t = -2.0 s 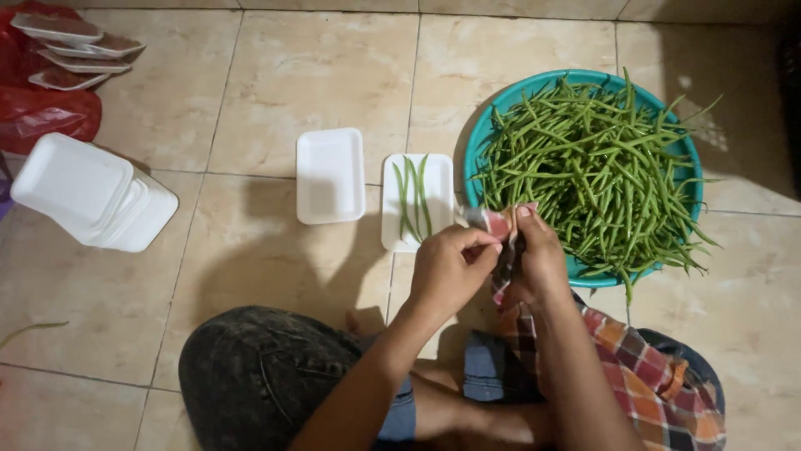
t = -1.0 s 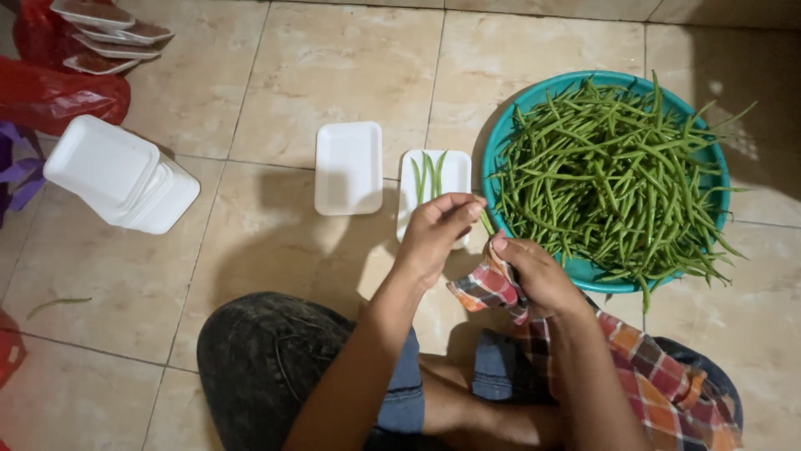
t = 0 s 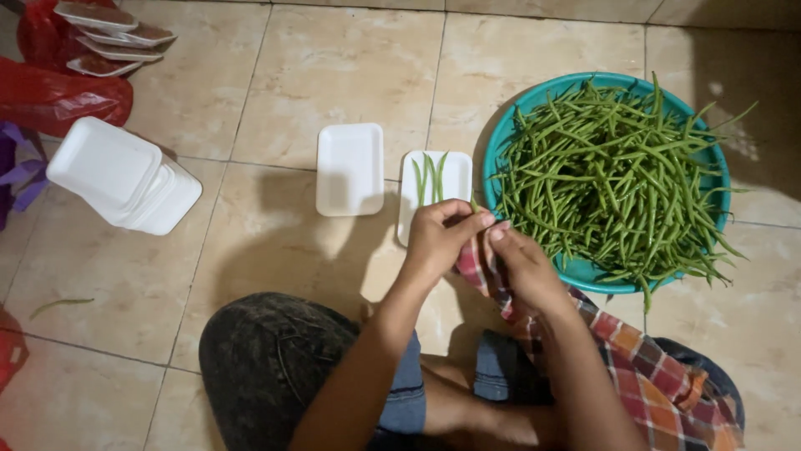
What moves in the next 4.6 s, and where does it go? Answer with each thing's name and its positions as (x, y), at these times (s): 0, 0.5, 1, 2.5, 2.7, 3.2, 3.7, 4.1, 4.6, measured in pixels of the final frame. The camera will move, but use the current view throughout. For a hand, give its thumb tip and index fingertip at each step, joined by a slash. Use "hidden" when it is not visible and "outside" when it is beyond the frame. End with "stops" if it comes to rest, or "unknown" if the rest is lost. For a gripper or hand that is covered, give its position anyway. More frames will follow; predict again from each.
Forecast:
red and orange plaid cloth: (621, 351) (622, 354) (617, 346) (669, 371) (664, 371) (629, 364) (647, 366) (637, 361) (633, 360)
green bean: (483, 223) (404, 178) (416, 200) stops
green bean: hidden hidden hidden (527, 140) (535, 182) (527, 207) (520, 233) (532, 261) (519, 272)
left hand: (495, 218)/(488, 217) (400, 163)/(403, 167) (411, 181)/(412, 174) (527, 139)/(538, 137) (535, 167)/(539, 156) (529, 240)/(524, 232) (518, 230)/(517, 220) (517, 220)/(518, 214) (509, 211)/(508, 208)
right hand: (494, 222)/(488, 252) (460, 277)/(467, 298) (454, 309)/(477, 320) (612, 188)/(583, 216) (630, 187)/(590, 177) (542, 208)/(529, 215) (592, 189)/(561, 193) (539, 206)/(533, 233) (505, 217)/(501, 246)

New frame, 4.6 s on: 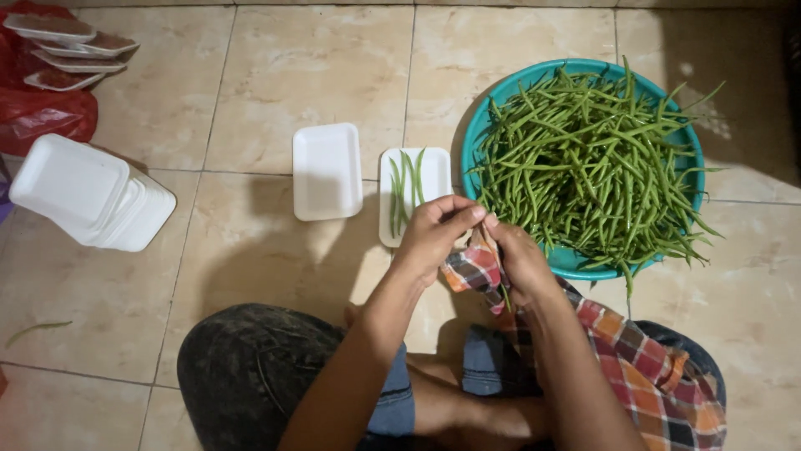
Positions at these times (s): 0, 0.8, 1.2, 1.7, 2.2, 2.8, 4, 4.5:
green bean: (499, 269) (456, 194) (426, 176) (466, 217) (501, 252) (509, 219) (504, 263) (497, 282)
left hand: (485, 208)/(484, 205) (463, 204)/(459, 193) (433, 185)/(432, 170) (493, 225)/(496, 209) (500, 252)/(509, 241) (497, 239)/(504, 224) (497, 236)/(502, 227) (490, 214)/(491, 208)
right hand: (483, 214)/(481, 243) (472, 235)/(488, 267) (478, 224)/(482, 254) (501, 200)/(485, 213) (534, 200)/(519, 209) (529, 191)/(509, 209) (536, 196)/(526, 228) (495, 213)/(496, 240)

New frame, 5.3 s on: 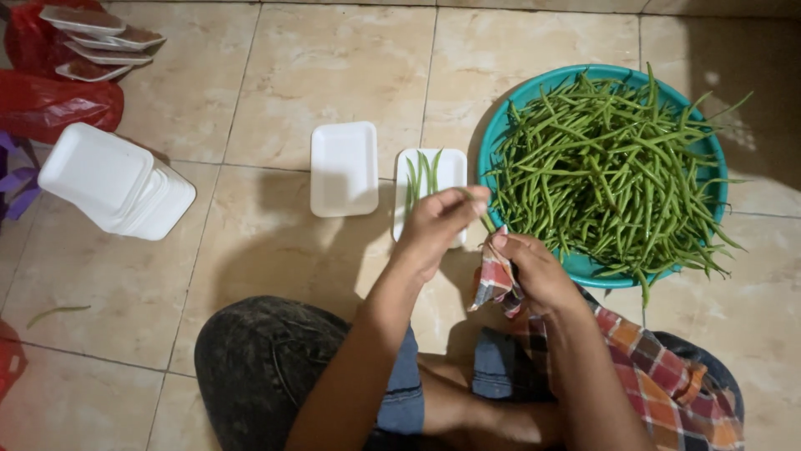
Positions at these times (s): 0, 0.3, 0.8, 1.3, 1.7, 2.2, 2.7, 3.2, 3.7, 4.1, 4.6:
red and orange plaid cloth: (628, 353) (628, 355) (626, 353) (623, 346) (621, 346) (625, 350) (653, 368) (661, 371) (670, 374) (637, 369) (658, 375)
green bean: (487, 222) (481, 212) (385, 169) (406, 195) (412, 201) stops
green bean: hidden hidden hidden hidden hidden hidden hidden (572, 160) (612, 79) (587, 171) (562, 264)
left hand: (490, 203)/(490, 194) (495, 206)/(492, 211) (379, 157)/(381, 151) (412, 187)/(409, 182) (416, 193)/(411, 189) (474, 193)/(472, 188) (562, 177)/(563, 165) (576, 174)/(568, 178) (581, 121)/(587, 104) (552, 217)/(559, 207) (535, 300)/(539, 289)
right hand: (493, 242)/(496, 266) (491, 234)/(496, 260) (481, 261)/(491, 290) (466, 296)/(489, 313) (461, 296)/(486, 311) (452, 309)/(484, 320) (489, 285)/(507, 310) (519, 251)/(525, 284) (648, 196)/(612, 177) (567, 204)/(544, 204) (631, 199)/(603, 207)

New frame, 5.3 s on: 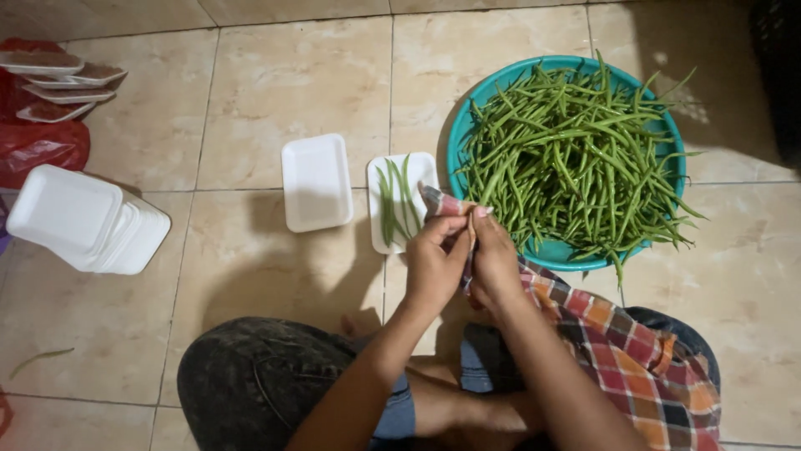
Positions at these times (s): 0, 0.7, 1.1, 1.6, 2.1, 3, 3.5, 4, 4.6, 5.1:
red and orange plaid cloth: (595, 338) (610, 347) (606, 333) (595, 331) (590, 331) (582, 331) (591, 332) (586, 326) (595, 328) (601, 329)
green bean: (516, 240) (506, 228) (482, 183) (488, 217) (472, 253) (415, 203) (336, 181) (495, 182) (501, 188) (491, 228)
left hand: (473, 230)/(473, 219) (495, 254)/(493, 243) (462, 227)/(463, 217) (476, 234)/(479, 230) (474, 235)/(475, 232) (400, 181)/(404, 178) (310, 175)/(316, 166) (467, 221)/(462, 209) (474, 240)/(476, 232) (472, 254)/(474, 247)
right hand: (483, 203)/(459, 214) (537, 178)/(515, 185) (526, 153)/(493, 159) (523, 170)/(506, 186) (492, 181)/(478, 199) (436, 224)/(433, 243) (457, 231)/(457, 253) (488, 198)/(468, 206) (504, 195)/(491, 206) (527, 182)/(510, 191)

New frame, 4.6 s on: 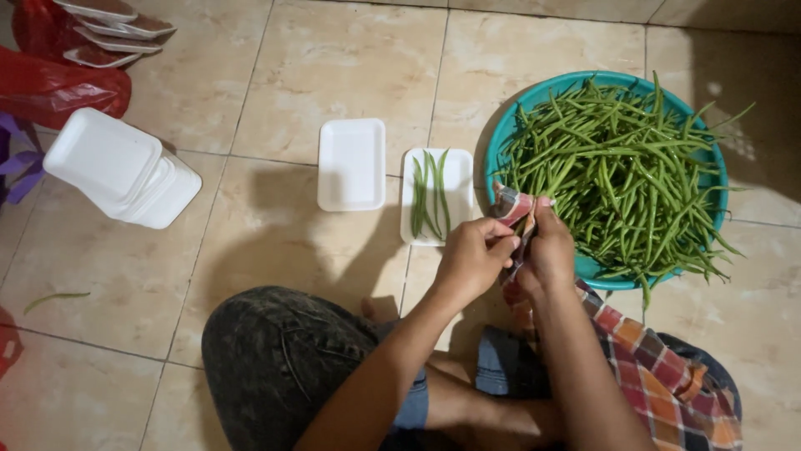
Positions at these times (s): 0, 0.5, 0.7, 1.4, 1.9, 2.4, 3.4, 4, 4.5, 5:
red and orange plaid cloth: (621, 346) (628, 348) (631, 350) (623, 350) (622, 350) (662, 365) (635, 355) (640, 357) (626, 350) (625, 350)
green bean: (546, 194) (531, 232) (537, 233) (517, 192) (534, 201) (559, 234) (532, 243) (553, 205) (503, 224) (430, 189)
left hand: (514, 241)/(515, 234) (513, 254)/(513, 248) (510, 260)/(511, 257) (499, 232)/(509, 231) (499, 242)/(503, 245) (500, 264)/(507, 275) (498, 261)/(499, 274) (510, 250)/(515, 259) (485, 216)/(487, 206) (405, 159)/(422, 169)
right hand: (545, 202)/(530, 211) (572, 191)/(552, 198) (582, 190)/(561, 193) (542, 194)/(507, 204) (538, 204)/(525, 209) (642, 201)/(614, 195) (574, 196)/(553, 202) (602, 190)/(566, 192) (511, 217)/(488, 239) (472, 258)/(477, 287)

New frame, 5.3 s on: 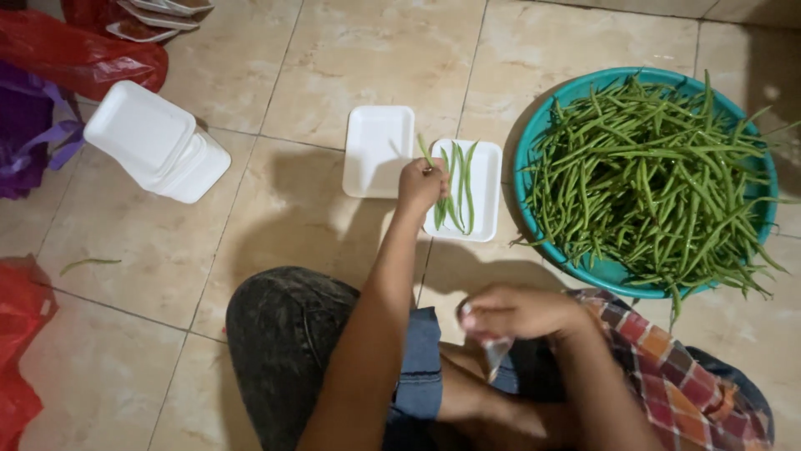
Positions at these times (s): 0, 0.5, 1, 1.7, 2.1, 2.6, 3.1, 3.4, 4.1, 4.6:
red and orange plaid cloth: (643, 356) (632, 351) (634, 352) (655, 368) (635, 361) (644, 369) (636, 361) stops
green bean: hidden hidden hidden (516, 158) (572, 194) (558, 248) (545, 206) (543, 220) (538, 254) (534, 278)
left hand: (440, 166)/(443, 163) (461, 182)/(459, 178) (510, 187)/(499, 188) (519, 181)/(519, 177) (564, 210)/(566, 202) (547, 262)/(550, 258) (532, 223)/(537, 215) (537, 239)/(538, 235) (540, 241)/(540, 236) (536, 216)/(540, 204)
right hand: (462, 326)/(484, 341) (443, 341)/(469, 349) (437, 334)/(467, 341) (589, 200)/(562, 222) (582, 204)/(560, 200) (612, 205)/(596, 199) (572, 197)/(541, 207) (561, 201)/(546, 196) (576, 196)/(556, 199) (546, 213)/(524, 220)

